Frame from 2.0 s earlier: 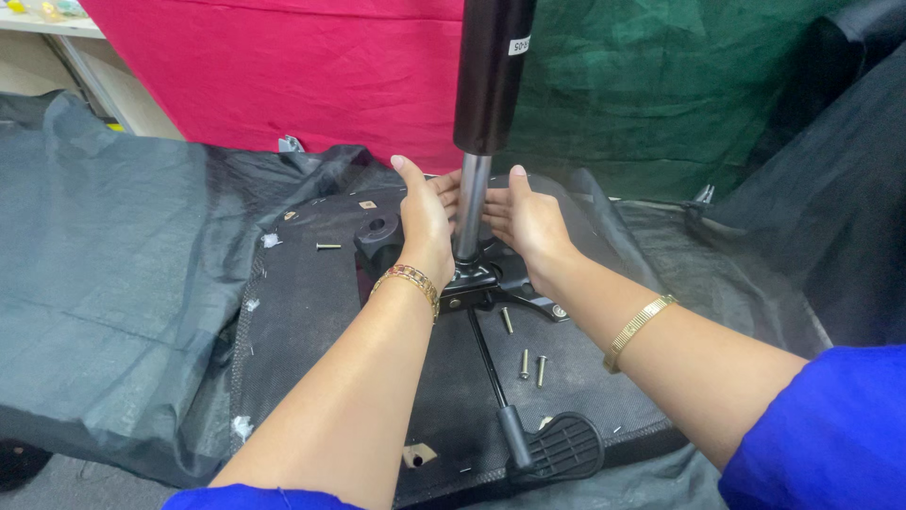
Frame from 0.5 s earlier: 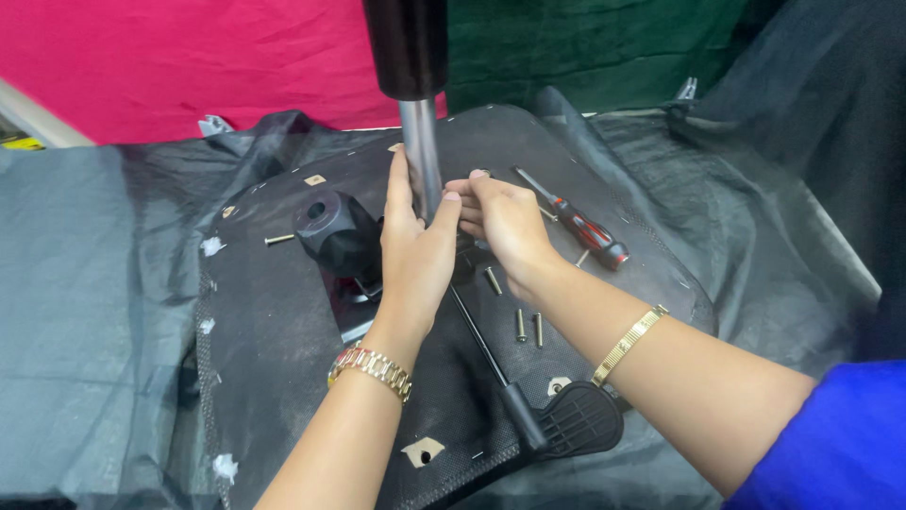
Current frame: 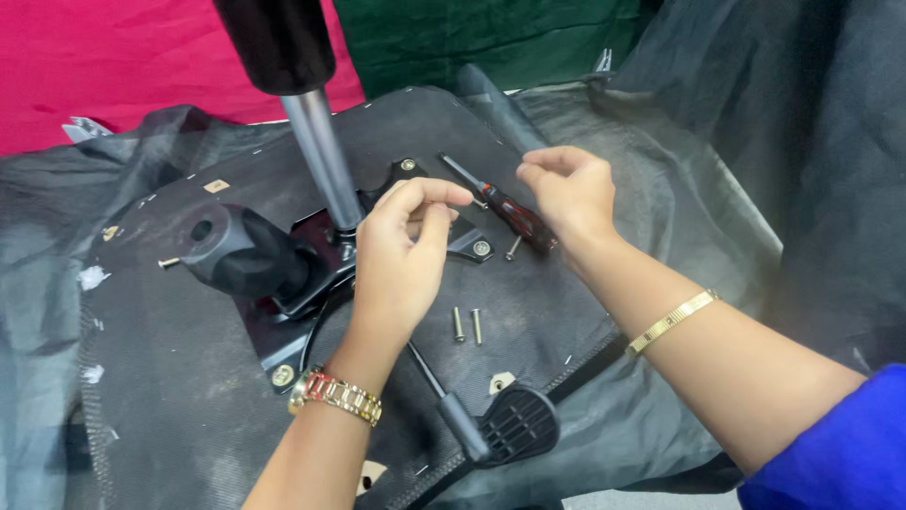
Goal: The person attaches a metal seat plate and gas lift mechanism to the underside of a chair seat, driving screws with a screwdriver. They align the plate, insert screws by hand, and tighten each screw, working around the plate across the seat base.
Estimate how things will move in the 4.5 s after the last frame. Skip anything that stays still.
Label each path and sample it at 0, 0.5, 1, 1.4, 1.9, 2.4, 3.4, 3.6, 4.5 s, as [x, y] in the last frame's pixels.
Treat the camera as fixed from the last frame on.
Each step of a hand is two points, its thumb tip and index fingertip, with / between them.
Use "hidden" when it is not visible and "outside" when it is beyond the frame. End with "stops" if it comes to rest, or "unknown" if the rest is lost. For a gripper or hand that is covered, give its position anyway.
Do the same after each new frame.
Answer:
red and black screwdriver: [505, 208] [559, 164] [586, 112] [526, 144] [522, 143] [483, 137] [531, 134] [557, 107] [525, 118]
left hand: [443, 207]/[461, 200] [457, 211]/[466, 189] [507, 193]/[496, 177] [504, 212]/[496, 210] [506, 216]/[497, 217] [495, 215]/[484, 220] [511, 226]/[495, 231] [514, 227]/[497, 208] [505, 121]/[497, 103]
right hand: [523, 165]/[529, 156] [546, 188]/[544, 165] [536, 37]/[523, 42] [473, 112]/[484, 73] [471, 115]/[495, 50] [443, 132]/[435, 76] [507, 131]/[502, 77] [501, 131]/[484, 75] [495, 87]/[481, 52]

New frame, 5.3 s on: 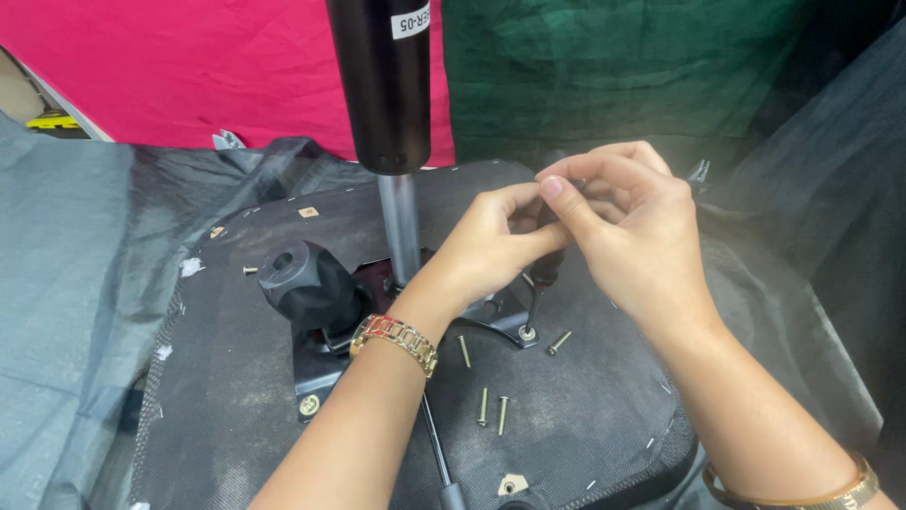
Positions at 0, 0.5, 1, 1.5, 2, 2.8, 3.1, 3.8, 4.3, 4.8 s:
left hand: [575, 225]/[572, 209] [581, 263]/[573, 221] [573, 241]/[572, 227] [563, 229]/[566, 209] [566, 229]/[567, 223] [574, 234]/[565, 214] [573, 233]/[568, 206] [567, 234]/[552, 201] [582, 240]/[558, 212] [589, 240]/[552, 202]
right hand: [549, 183]/[547, 173] [546, 194]/[555, 177] [541, 195]/[542, 184] [539, 192]/[536, 177] [531, 191]/[532, 181] [560, 207]/[553, 176] [539, 199]/[540, 178] [564, 197]/[553, 171] [560, 204]/[549, 176] [570, 194]/[563, 172]

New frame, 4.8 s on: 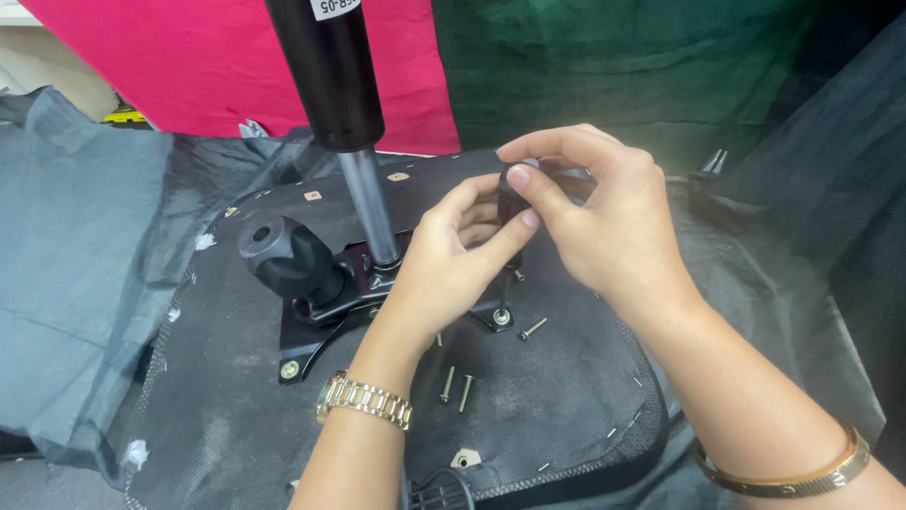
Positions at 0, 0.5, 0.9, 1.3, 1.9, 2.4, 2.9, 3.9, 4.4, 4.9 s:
red and black screwdriver: [512, 238] [519, 244] [520, 242] [520, 246] [502, 248] [497, 245] [498, 242] [477, 233] [483, 242] [476, 248]
left hand: [536, 219]/[514, 182] [541, 217]/[528, 190] [534, 226]/[536, 202] [542, 224]/[542, 200] [517, 226]/[515, 206] [515, 224]/[494, 192] [514, 213]/[502, 199] [508, 211]/[517, 192] [503, 216]/[502, 197] [501, 221]/[484, 192]
right hand: [513, 172]/[508, 150] [519, 185]/[514, 161] [499, 198]/[510, 169] [527, 197]/[521, 159] [503, 201]/[495, 174] [500, 188]/[489, 165] [492, 181]/[481, 158] [461, 174]/[461, 156] [458, 168]/[466, 150] [457, 182]/[451, 171]

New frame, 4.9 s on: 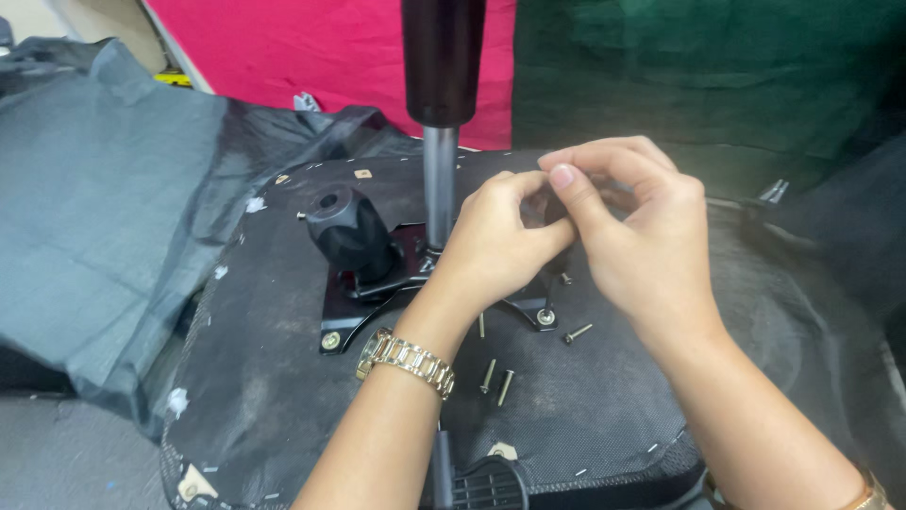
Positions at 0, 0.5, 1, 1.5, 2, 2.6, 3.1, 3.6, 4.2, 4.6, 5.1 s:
red and black screwdriver: [558, 241] [569, 241] [578, 242] [580, 246] [586, 239] [573, 232] [567, 231] [568, 237] [565, 234] [547, 237] [557, 236]
left hand: [584, 216]/[566, 186] [627, 228]/[650, 205] [609, 232]/[627, 217] [613, 222]/[614, 198] [614, 226]/[626, 204] [605, 218]/[625, 200] [601, 215]/[610, 206] [590, 215]/[582, 209] [587, 218]/[583, 206] [572, 224]/[586, 212] [570, 225]/[595, 198]
right hand: [557, 170]/[550, 158] [580, 188]/[578, 172] [592, 189]/[595, 156] [601, 190]/[596, 158] [603, 185]/[598, 151] [593, 171]/[587, 152] [583, 169]/[575, 151] [564, 165]/[566, 141] [563, 173]/[566, 142] [539, 177]/[549, 147] [552, 175]/[567, 156]

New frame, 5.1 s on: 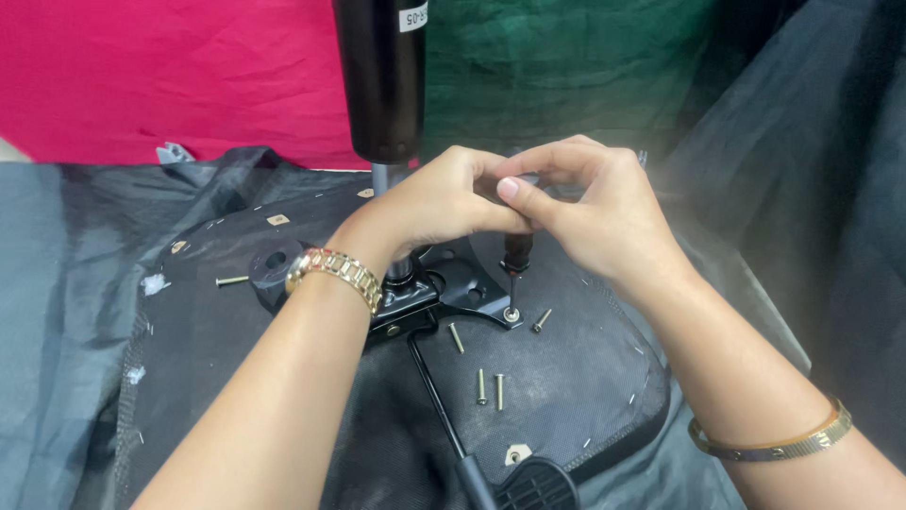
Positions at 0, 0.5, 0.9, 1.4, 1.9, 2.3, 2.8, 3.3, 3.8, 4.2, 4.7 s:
red and black screwdriver: [518, 241] [526, 239] [532, 235] [539, 240] [536, 240] [537, 240] [535, 238] [532, 240] [543, 235] [553, 236] [547, 226]
left hand: [528, 229]/[537, 200] [533, 215]/[516, 197] [541, 213]/[534, 173] [559, 225]/[550, 195] [558, 216]/[559, 172] [562, 235]/[568, 191] [563, 229]/[565, 197] [550, 240]/[540, 216] [564, 241]/[553, 232] [536, 293]/[526, 252] [509, 333]/[499, 308]
right hand: [506, 188]/[510, 168] [520, 185]/[506, 173] [518, 186]/[512, 171] [532, 194]/[532, 183] [533, 188]/[537, 167] [536, 187]/[516, 163] [541, 187]/[524, 156] [537, 201]/[524, 169] [552, 185]/[539, 164] [552, 191]/[538, 165] [557, 174]/[534, 157]

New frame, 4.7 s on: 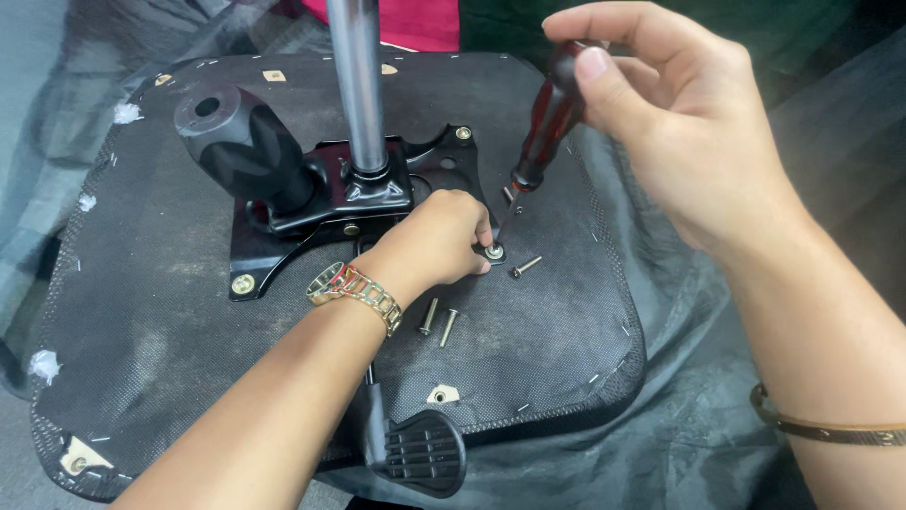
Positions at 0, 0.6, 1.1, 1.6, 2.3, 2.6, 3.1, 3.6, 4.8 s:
red and black screwdriver: [542, 142] [531, 146] [535, 147] [537, 155] [529, 155] [521, 162] [521, 159] [508, 164] [530, 144]
left hand: [485, 271]/[484, 241] [483, 274]/[485, 245] [498, 256]/[492, 243] [496, 258]/[493, 244] [503, 250]/[492, 243] [500, 250]/[490, 241] [506, 258]/[491, 240] [536, 161]/[528, 141] [559, 164]/[527, 135]
right hand: [576, 66]/[552, 33] [542, 78]/[538, 48] [538, 91]/[534, 40] [534, 96]/[531, 53] [523, 100]/[523, 41] [509, 104]/[513, 55] [512, 99]/[515, 57] [501, 88]/[499, 40] [542, 64]/[532, 43]

